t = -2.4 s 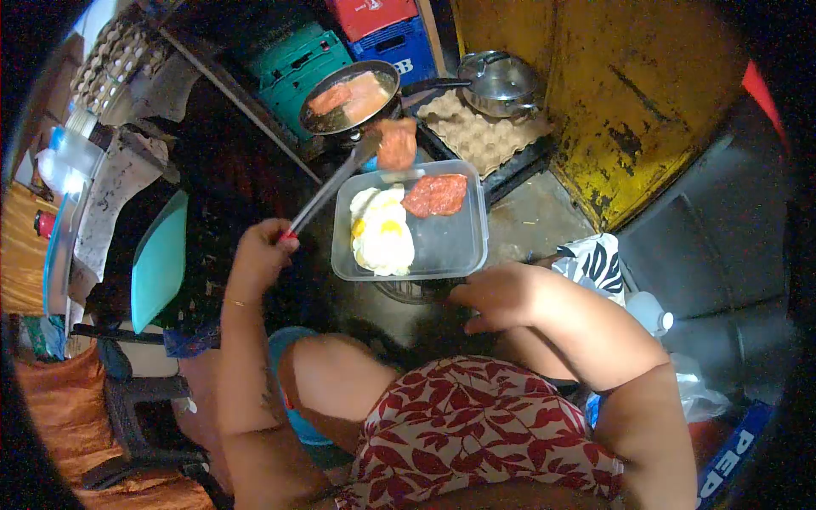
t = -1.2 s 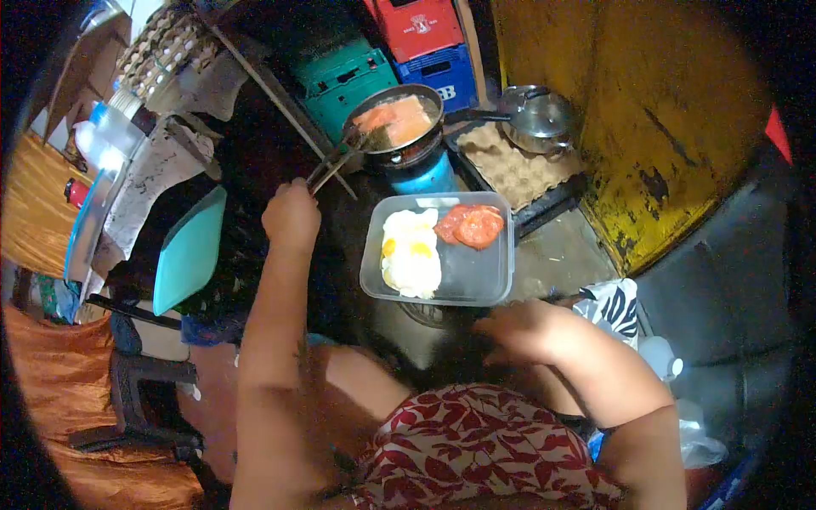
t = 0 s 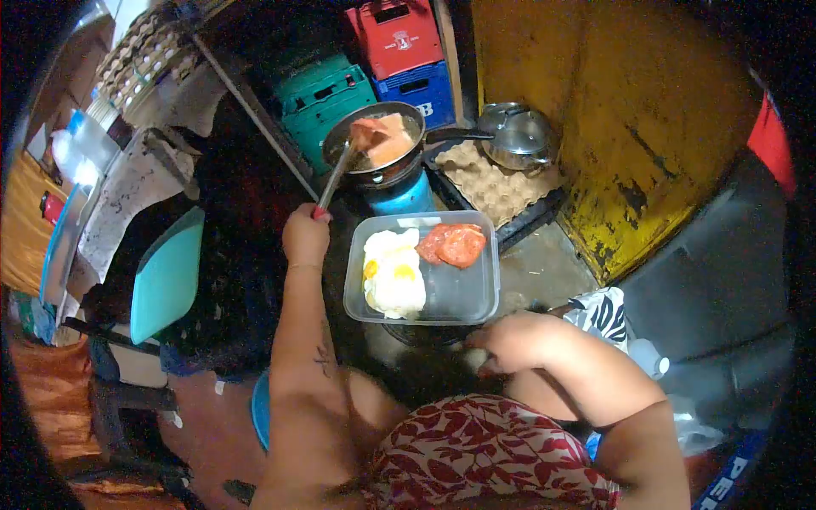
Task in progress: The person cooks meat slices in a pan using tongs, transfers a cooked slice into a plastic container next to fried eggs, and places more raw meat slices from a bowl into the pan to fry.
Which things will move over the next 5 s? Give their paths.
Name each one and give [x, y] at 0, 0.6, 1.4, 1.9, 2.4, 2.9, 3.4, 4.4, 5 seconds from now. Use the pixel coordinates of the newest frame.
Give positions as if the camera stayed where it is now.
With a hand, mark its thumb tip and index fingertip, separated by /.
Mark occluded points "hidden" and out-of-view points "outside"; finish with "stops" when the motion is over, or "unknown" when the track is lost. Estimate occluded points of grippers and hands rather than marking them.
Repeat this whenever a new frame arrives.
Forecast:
metal tongs with red handle: [338, 175] [341, 180] [340, 177] [340, 190] [386, 228] [396, 269] [374, 277] [281, 446] [317, 447]
browned cooked meat slice: [369, 133] [370, 140] [366, 134] [374, 149] [440, 195] [456, 245] stops
left hand: [323, 214]/[316, 212] [331, 218]/[323, 214] [330, 217]/[322, 210] [322, 229]/[314, 223] [345, 270]/[339, 253] [364, 290]/[365, 277] [335, 316]/[329, 302] [290, 470]/[286, 471] [334, 476]/[334, 475]
right hand: [486, 371]/[482, 348] [484, 372]/[482, 347] [485, 371]/[485, 344] [488, 373]/[486, 345] [487, 378]/[478, 346] [489, 375]/[484, 345] [489, 374]/[476, 348] [507, 319]/[496, 291] [509, 319]/[496, 294]

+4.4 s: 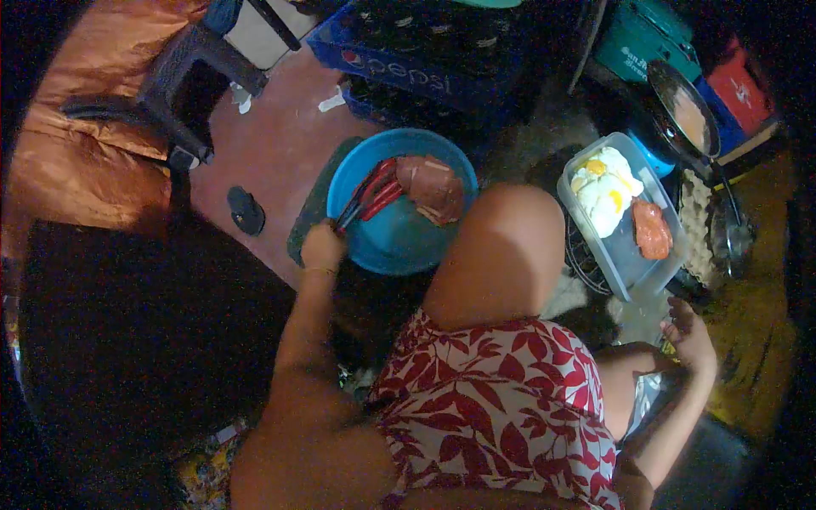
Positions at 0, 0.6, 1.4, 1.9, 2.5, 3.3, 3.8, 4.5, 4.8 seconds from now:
metal tongs with red handle: [361, 204] [390, 235] [404, 240] [412, 229] [416, 225] [401, 236] [363, 206] [382, 192] [382, 192]
left hand: [340, 233]/[333, 229] [371, 273]/[368, 272] [385, 278]/[379, 277] [389, 271]/[383, 269] [389, 264]/[381, 262] [376, 262]/[371, 250] [354, 245]/[346, 237] [448, 174]/[440, 165] [433, 174]/[431, 160]

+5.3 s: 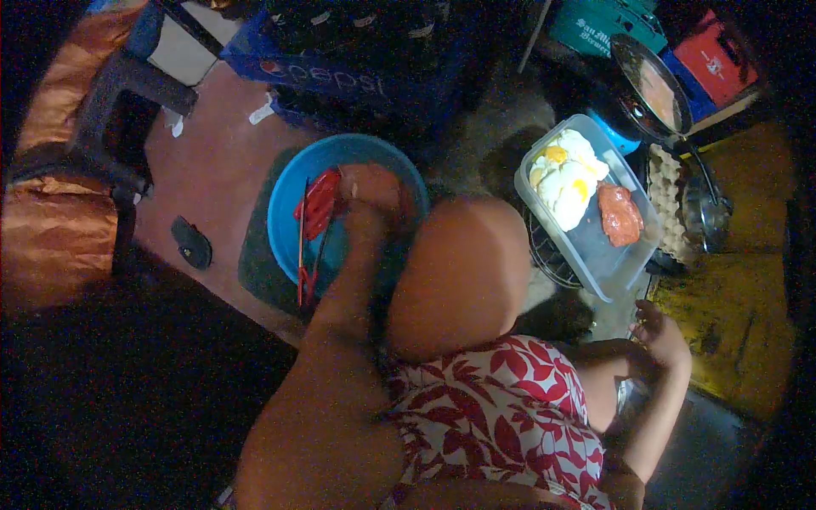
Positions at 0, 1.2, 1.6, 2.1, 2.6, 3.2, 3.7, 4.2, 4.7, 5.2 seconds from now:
pink ham slice: [371, 186] [369, 187] [372, 186] [372, 189] [372, 184] [412, 151] [661, 62] [624, 66] [616, 57] [616, 57]
left hand: [375, 208]/[366, 206] [373, 200]/[361, 201] [375, 198]/[366, 200] [365, 213]/[362, 219] [370, 197]/[365, 207] [416, 152]/[398, 150] [667, 38]/[642, 32] [629, 46]/[613, 36] [606, 65]/[601, 50] [310, 290]/[269, 276]
right hand: [633, 330]/[639, 304] [634, 329]/[641, 304] [632, 329]/[640, 307] [634, 328]/[640, 305] [637, 330]/[644, 306] [643, 336]/[654, 309] [647, 347]/[655, 319] [653, 347]/[660, 317] [649, 350]/[659, 317] [636, 348]/[645, 315]

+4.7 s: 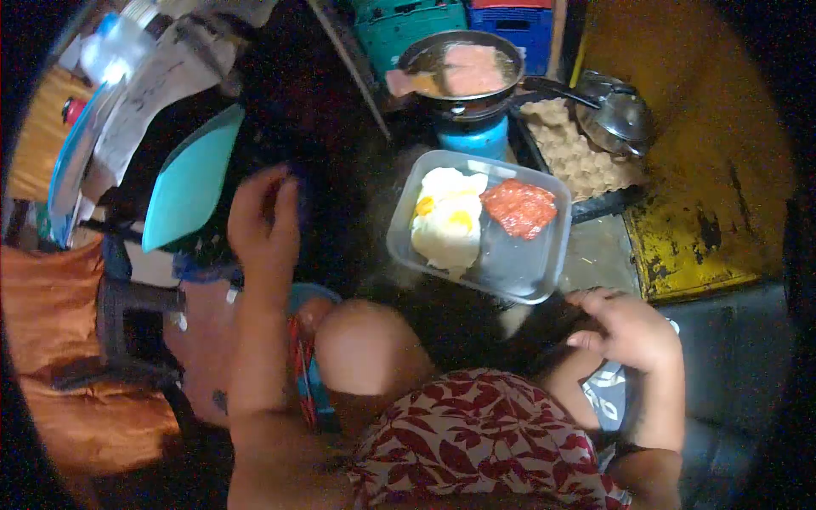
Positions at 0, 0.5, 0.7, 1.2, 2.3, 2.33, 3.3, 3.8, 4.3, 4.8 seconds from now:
metal tongs with red handle: [305, 376] [305, 376] [301, 380] [295, 370] [411, 79] [413, 78] [424, 66] [457, 67] [423, 70] [410, 72]
pink ham slice: [408, 84] [408, 84] [408, 84] [408, 84] [413, 88] [414, 87] [425, 68] [432, 67] [423, 64] [426, 61]
left hand: [287, 182]/[281, 171] [306, 411]/[279, 411] [319, 411]/[295, 412] [311, 406]/[300, 405] [376, 62]/[374, 60] [378, 62]/[376, 60] [398, 75]/[396, 74] [427, 79]/[424, 79] [395, 83]/[391, 83] [382, 86]/[379, 88]
right hand: [576, 343]/[575, 298] [556, 351]/[555, 307] [560, 343]/[555, 304] [568, 339]/[562, 300] [583, 353]/[582, 306] [583, 354]/[581, 307] [589, 345]/[587, 302] [587, 343]/[584, 302] stops

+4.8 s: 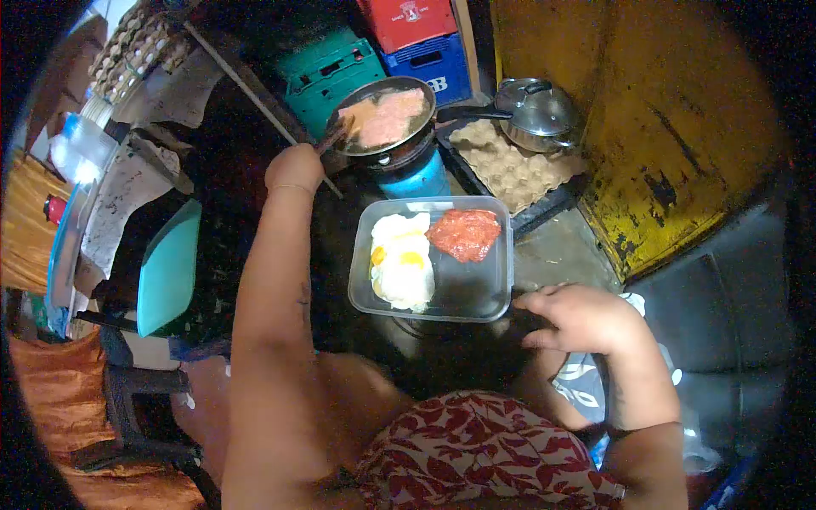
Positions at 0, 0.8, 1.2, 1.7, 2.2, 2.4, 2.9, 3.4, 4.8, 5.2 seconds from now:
metal tongs with red handle: [331, 139] [339, 146] [362, 151] [362, 136] [417, 274] [439, 274] [416, 307] stops
pink ham slice: hidden hidden hidden hidden hidden hidden hidden [312, 379] [267, 329] [340, 271]
left hand: [307, 161]/[307, 162] [302, 170]/[303, 171] [324, 178]/[325, 178] [337, 176]/[327, 172] [399, 316]/[391, 308] [422, 316]/[417, 308] [256, 357]/[247, 345] [313, 384]/[313, 381] [250, 317]/[244, 301] [402, 265]/[380, 246]
right hand: [530, 344]/[522, 304] [529, 347]/[521, 306] [527, 347]/[520, 308] [527, 350]/[520, 309] [520, 346]/[515, 305] [513, 351]/[506, 311] [522, 333]/[513, 302] [508, 340]/[505, 306] [334, 269]/[299, 297] [409, 206]/[340, 236]

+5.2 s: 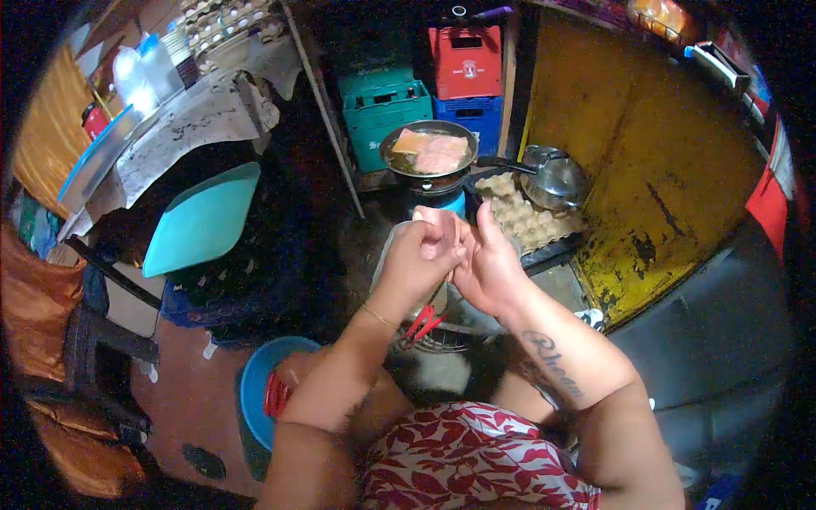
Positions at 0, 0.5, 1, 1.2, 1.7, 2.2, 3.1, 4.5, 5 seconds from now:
metal tongs with red handle: [430, 310] [430, 310] [430, 310] [430, 310] [430, 310] [430, 310] [430, 310] [447, 298] [452, 286]
pink ham slice: [437, 227] [449, 233] [453, 247] [448, 248] [428, 214] [407, 151] [402, 159] stops
pink ham slice: hidden [463, 257] [467, 269] [465, 276] [491, 255] [520, 251] [496, 255] hidden hidden
left hand: [454, 253]/[438, 237] [463, 256]/[459, 249] [454, 263]/[450, 259] [456, 264]/[454, 264] [416, 189]/[414, 193] [397, 123]/[392, 130] [475, 222]/[483, 187] [435, 314]/[426, 280] [428, 309]/[424, 284]
right hand: [484, 201]/[424, 213] [488, 220]/[450, 221] [461, 255]/[446, 246] [462, 250]/[448, 247] [504, 238]/[489, 232] [533, 234]/[516, 231] [506, 248]/[487, 241] [540, 203]/[533, 202] [557, 221]/[552, 218]

